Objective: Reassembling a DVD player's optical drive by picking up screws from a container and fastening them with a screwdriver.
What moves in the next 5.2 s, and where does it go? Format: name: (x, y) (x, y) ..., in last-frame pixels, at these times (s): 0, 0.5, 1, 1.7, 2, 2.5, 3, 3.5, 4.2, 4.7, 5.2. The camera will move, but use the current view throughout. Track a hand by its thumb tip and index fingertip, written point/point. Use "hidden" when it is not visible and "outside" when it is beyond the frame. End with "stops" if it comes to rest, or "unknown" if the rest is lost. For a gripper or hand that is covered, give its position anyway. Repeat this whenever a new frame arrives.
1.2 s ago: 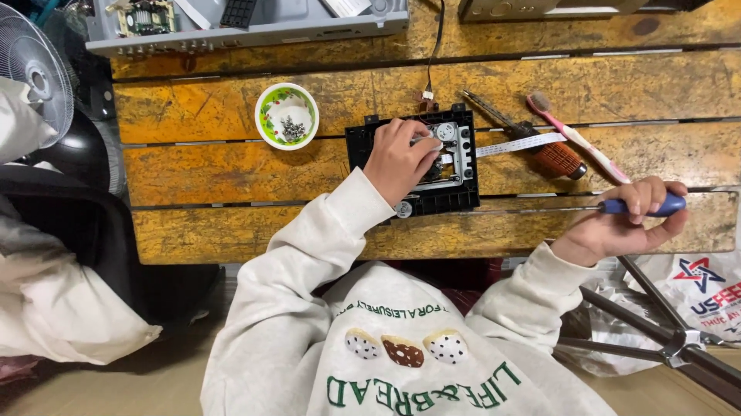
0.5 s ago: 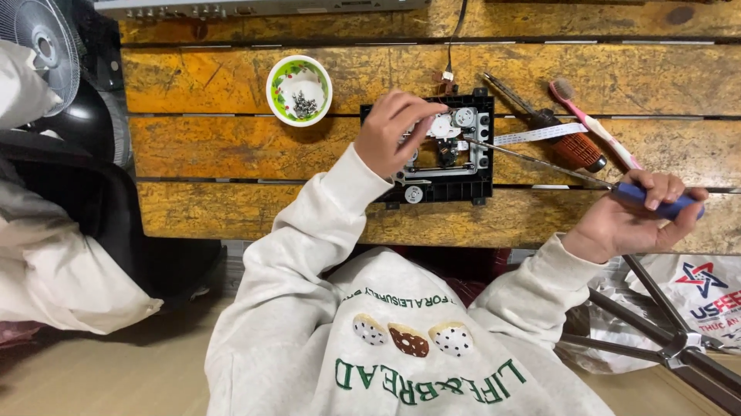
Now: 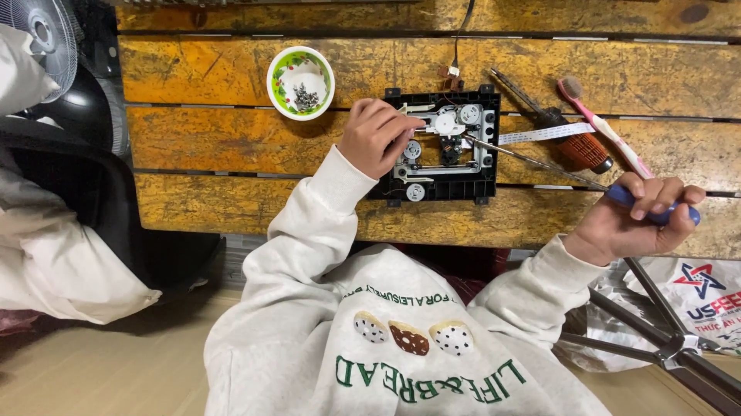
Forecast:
blue-handled screwdriver: (604, 190) (601, 190) (601, 190) (602, 193) (603, 193) (602, 194) (601, 193) (601, 184) (575, 168) (547, 173) (575, 175)
black DVD optical drive mechanism: (433, 147) (433, 148) (430, 147) (431, 148) (431, 148) (431, 150) (428, 152) (423, 152) stops
left hand: (410, 125)/(422, 124) (408, 123)/(411, 117) (371, 119)/(391, 114) (377, 125)/(398, 119) (381, 125)/(400, 122) (385, 128)/(401, 123) (371, 122)/(377, 96) (364, 128)/(369, 90) (386, 134)/(402, 121) (402, 181)/(409, 162) (401, 222)/(421, 182)
right hand: (681, 209)/(693, 203) (678, 208)/(689, 204) (676, 206)/(685, 205) (677, 209)/(685, 208) (676, 210)/(684, 209) (676, 209)/(684, 209) (677, 212)/(674, 217) (685, 206)/(682, 196) (609, 210)/(618, 190) (580, 213)/(581, 195) (612, 217)/(624, 199)

